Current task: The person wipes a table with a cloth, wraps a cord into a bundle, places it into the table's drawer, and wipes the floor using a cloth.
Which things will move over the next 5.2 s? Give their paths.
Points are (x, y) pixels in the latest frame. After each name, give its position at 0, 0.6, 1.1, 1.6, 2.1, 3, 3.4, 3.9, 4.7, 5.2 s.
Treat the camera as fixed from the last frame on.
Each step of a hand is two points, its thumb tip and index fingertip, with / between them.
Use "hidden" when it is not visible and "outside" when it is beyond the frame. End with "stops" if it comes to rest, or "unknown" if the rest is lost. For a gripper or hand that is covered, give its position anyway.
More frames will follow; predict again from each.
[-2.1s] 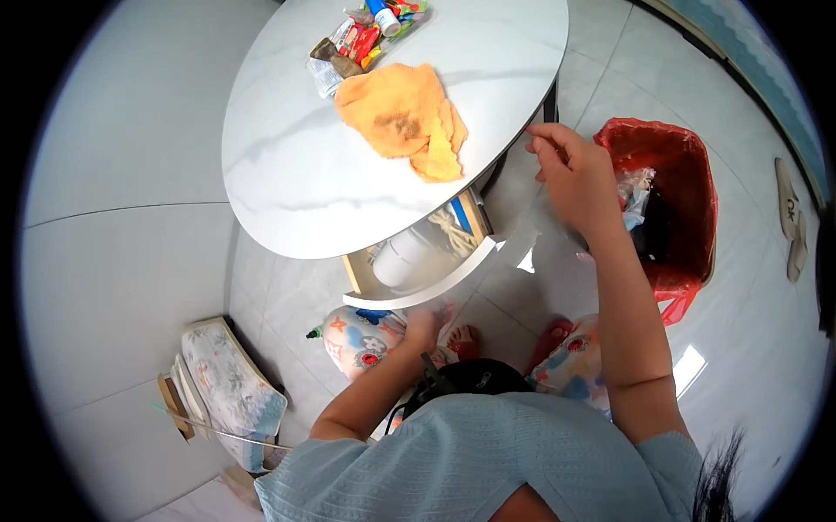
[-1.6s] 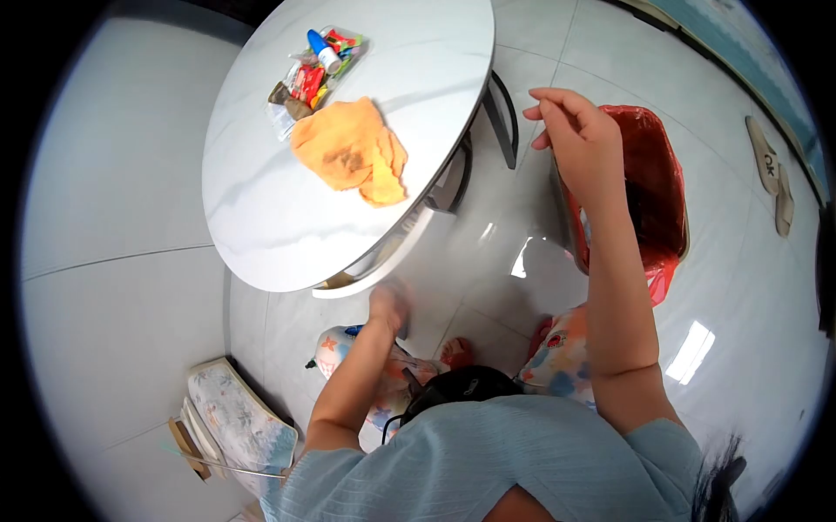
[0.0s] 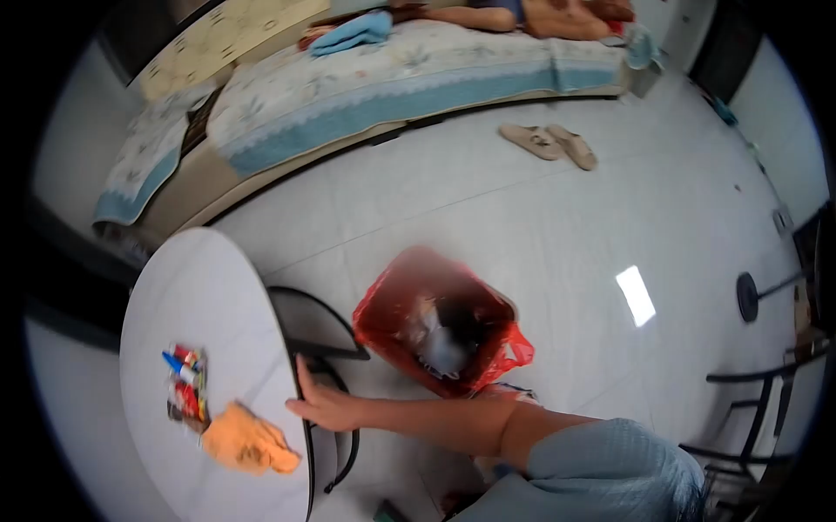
large white marble table: (213, 378) (213, 378) (213, 378) (219, 372) (211, 389) (215, 394) (230, 420) (228, 405) stops
small round white table: (324, 450) (324, 450) (324, 450) (324, 450) (324, 450) (324, 450) (324, 450) (307, 427) (295, 399) (284, 390)
left hand: (278, 510)/(264, 512) (270, 457)/(258, 456) (266, 457)/(256, 453) (261, 472)/(254, 469) outside outside/(249, 519) outside (287, 515)/(288, 502) (267, 488)/(267, 482) (248, 466)/(247, 461)
right hand: (290, 403)/(304, 360) (285, 403)/(296, 358) (282, 400)/(293, 350) (279, 397)/(291, 346) (272, 399)/(283, 353) (266, 394)/(280, 351) (268, 399)/(280, 361) (303, 443)/(316, 406) (271, 419)/(279, 380) (249, 419)/(254, 374)

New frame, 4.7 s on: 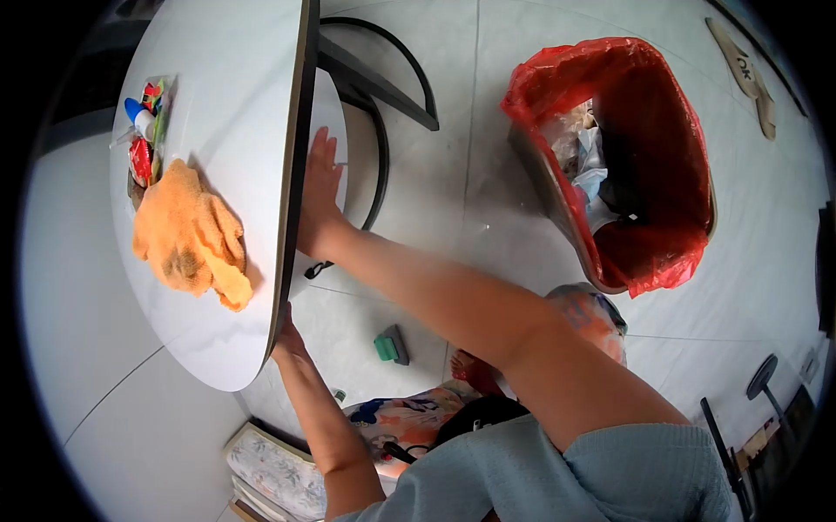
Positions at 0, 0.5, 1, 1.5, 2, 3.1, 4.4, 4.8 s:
orange cloth: (188, 236) (188, 236) (188, 236) (188, 236) (188, 236) (188, 236) (188, 236) (225, 232)
green and gray scrub brush: (389, 346) (389, 346) (389, 346) (389, 346) (389, 346) (383, 328) (541, 132) (459, 145)
small round white table: (323, 176) (296, 163) (272, 153) (278, 158) (321, 205) hidden (323, 217) (323, 217)
trash bin with red liner: (611, 167) (611, 167) (611, 167) (611, 167) (611, 167) (611, 167) (659, 160) (666, 152)
left hand: (243, 307)/(249, 291) (220, 276)/(225, 261) (247, 262)/(220, 264) (231, 269)/(212, 266) (209, 300)/(215, 273) (391, 333)/(379, 333) (208, 358)/(160, 332) (205, 248)/(182, 199)
right hand: (271, 203)/(307, 137) (238, 199)/(270, 122) (227, 180)/(271, 114) (234, 181)/(269, 114) (312, 129)/(303, 123) (390, 213)/(385, 191) (542, 143)/(554, 131) (472, 162)/(455, 139)

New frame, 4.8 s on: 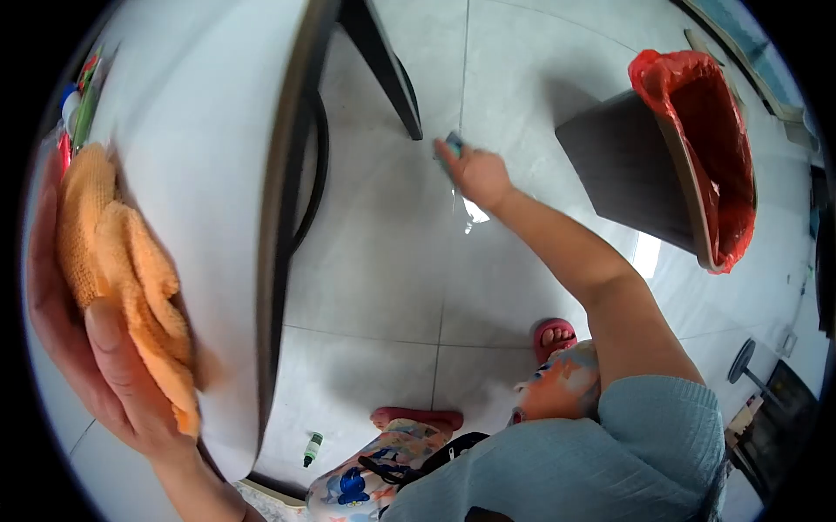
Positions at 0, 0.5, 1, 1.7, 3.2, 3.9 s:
orange cloth: (124, 268) (124, 261) (127, 275) (132, 270) outside (522, 206)
green and gray scrub brush: (451, 147) (455, 171) (440, 163) (545, 119) (581, 404) (581, 404)
left hand: (83, 307)/(55, 198) (94, 284)/(61, 162) (101, 289)/(59, 191) (102, 277)/(66, 183) unknown
right hand: (465, 168)/(447, 139) (456, 188)/(429, 169) (461, 171)/(450, 163) (544, 134)/(556, 121) (317, 467)/(261, 353) (519, 162)/(495, 152)

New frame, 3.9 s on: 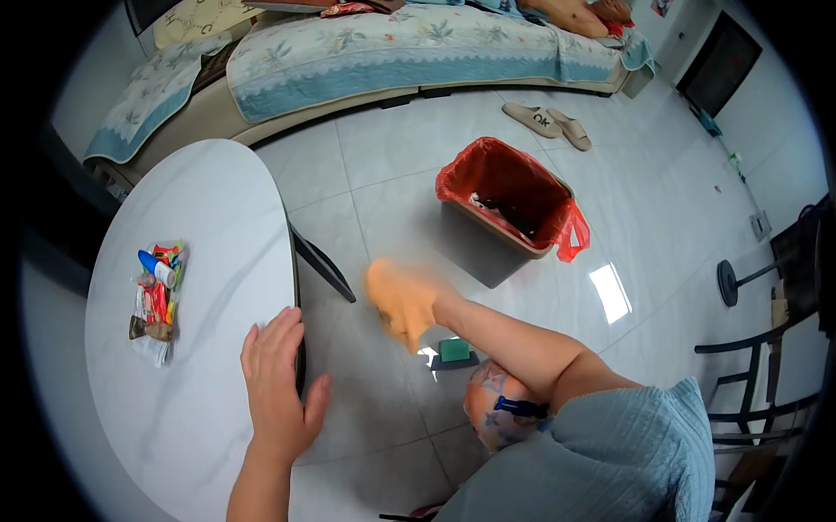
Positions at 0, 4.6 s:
right hand: (388, 280)/(379, 282) (384, 323)/(377, 314)

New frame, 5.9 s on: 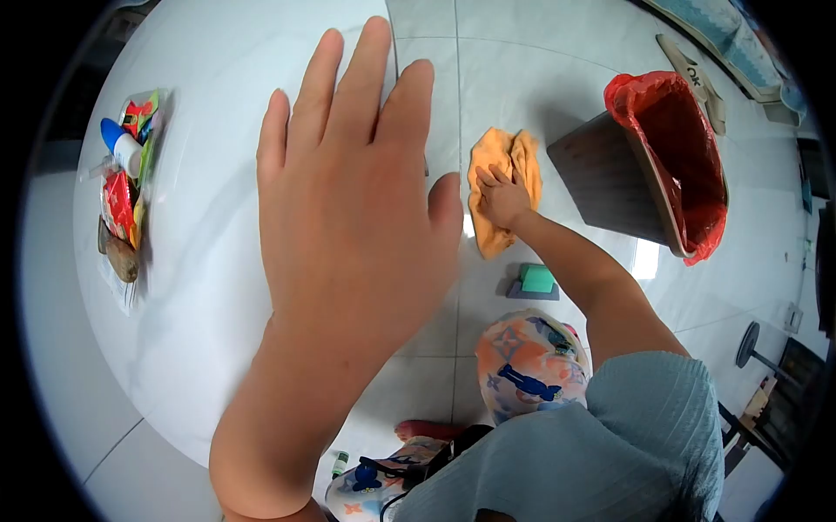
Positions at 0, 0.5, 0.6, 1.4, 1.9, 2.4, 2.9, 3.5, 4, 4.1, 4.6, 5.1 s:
orange cloth: (504, 185) (493, 166) (494, 180) (508, 181) (503, 182) (496, 149) (498, 150) (498, 183) (499, 159) (498, 158) (483, 157) (475, 149)
left hand: (415, 172)/(417, 78) (404, 175)/(417, 73) (405, 174)/(415, 72) (363, 171)/(395, 85) (364, 167)/(398, 80) (360, 181)/(390, 91) (368, 178)/(395, 89) (390, 177)/(409, 85) (404, 175)/(440, 80) (380, 173)/(411, 84) (383, 178)/(409, 82) unknown
right hand: (483, 192)/(480, 173) (471, 185)/(470, 168) (475, 207)/(473, 190) (480, 167)/(477, 154) (473, 162)/(471, 153) (473, 127)/(472, 118) (478, 121)/(476, 116) (484, 162)/(483, 153) (481, 139)/(475, 124) (480, 139)/(474, 124) (474, 138)/(469, 117) (475, 128)/(470, 116)

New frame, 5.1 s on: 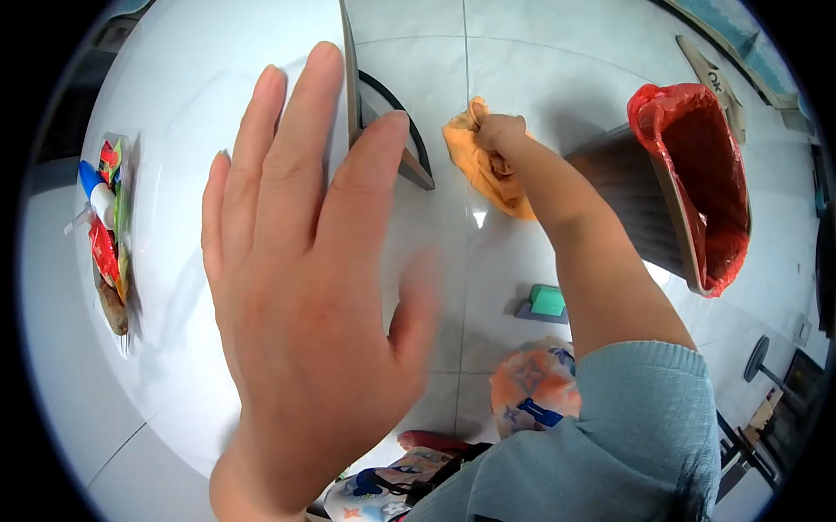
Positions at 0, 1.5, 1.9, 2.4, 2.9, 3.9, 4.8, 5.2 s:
orange cloth: (486, 161) (501, 179) (481, 164) (504, 218) (503, 205) (505, 218) stops
right hand: (485, 138)/(480, 124) (495, 174)/(484, 145) (486, 147)/(485, 140) (491, 216)/(489, 208) (493, 195)/(479, 164) (484, 184)/(482, 160) (485, 173)/(479, 149) (479, 186)/(473, 160)

